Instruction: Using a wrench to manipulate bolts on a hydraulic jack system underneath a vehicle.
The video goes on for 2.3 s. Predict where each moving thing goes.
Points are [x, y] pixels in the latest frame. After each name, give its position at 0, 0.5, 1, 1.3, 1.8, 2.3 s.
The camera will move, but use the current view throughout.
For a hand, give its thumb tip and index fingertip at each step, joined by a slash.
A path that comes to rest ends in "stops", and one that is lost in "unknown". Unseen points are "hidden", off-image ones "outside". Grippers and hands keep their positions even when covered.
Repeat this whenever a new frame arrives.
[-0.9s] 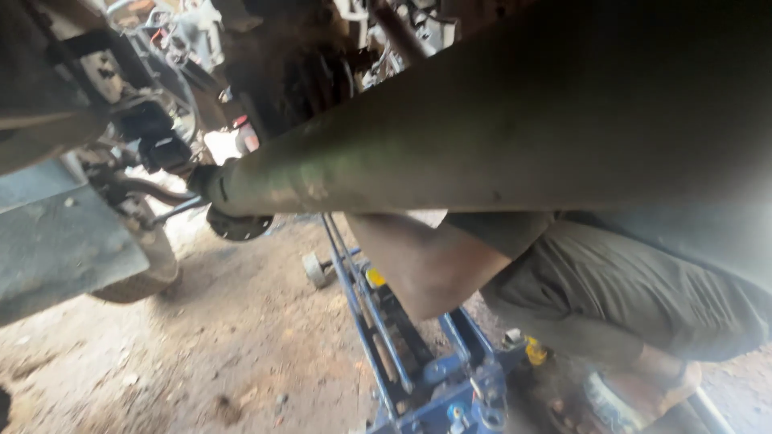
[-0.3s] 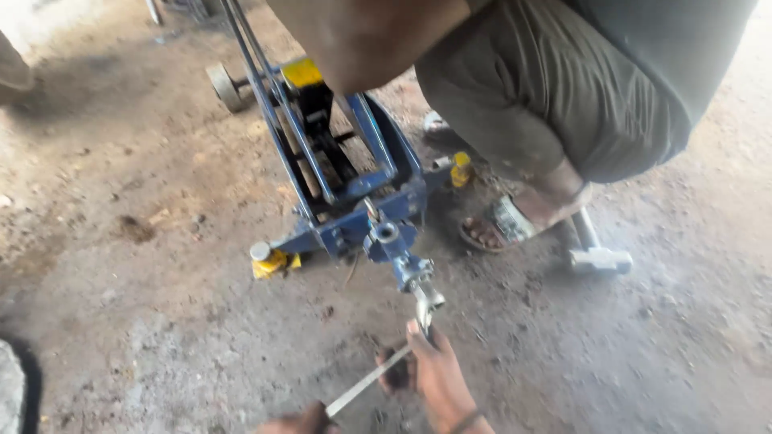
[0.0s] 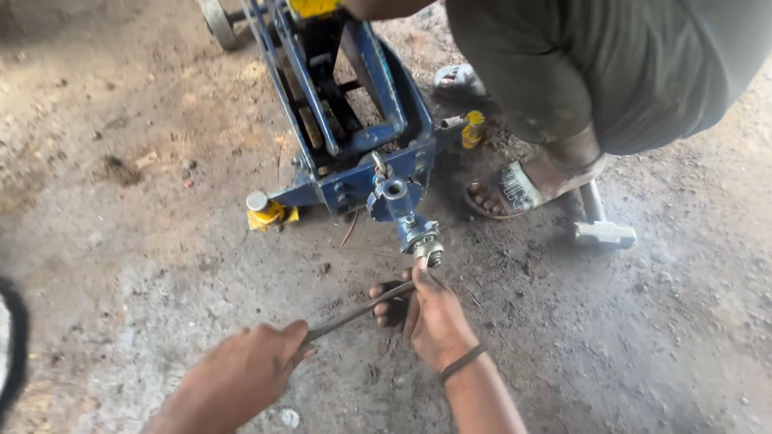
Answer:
long steel wrench: [365, 309] [372, 333] [360, 314] [365, 321] [355, 330] [375, 340]
left hand: [312, 350]/[294, 352] [346, 365]/[330, 357] [302, 337]/[293, 349] [325, 370]/[311, 379] [333, 364]/[314, 369] [345, 375]/[333, 371]
right hand: [423, 258]/[406, 274] [427, 283]/[411, 289] [442, 267]/[420, 282] [438, 261]/[418, 279] [428, 266]/[406, 286] [441, 271]/[418, 296]

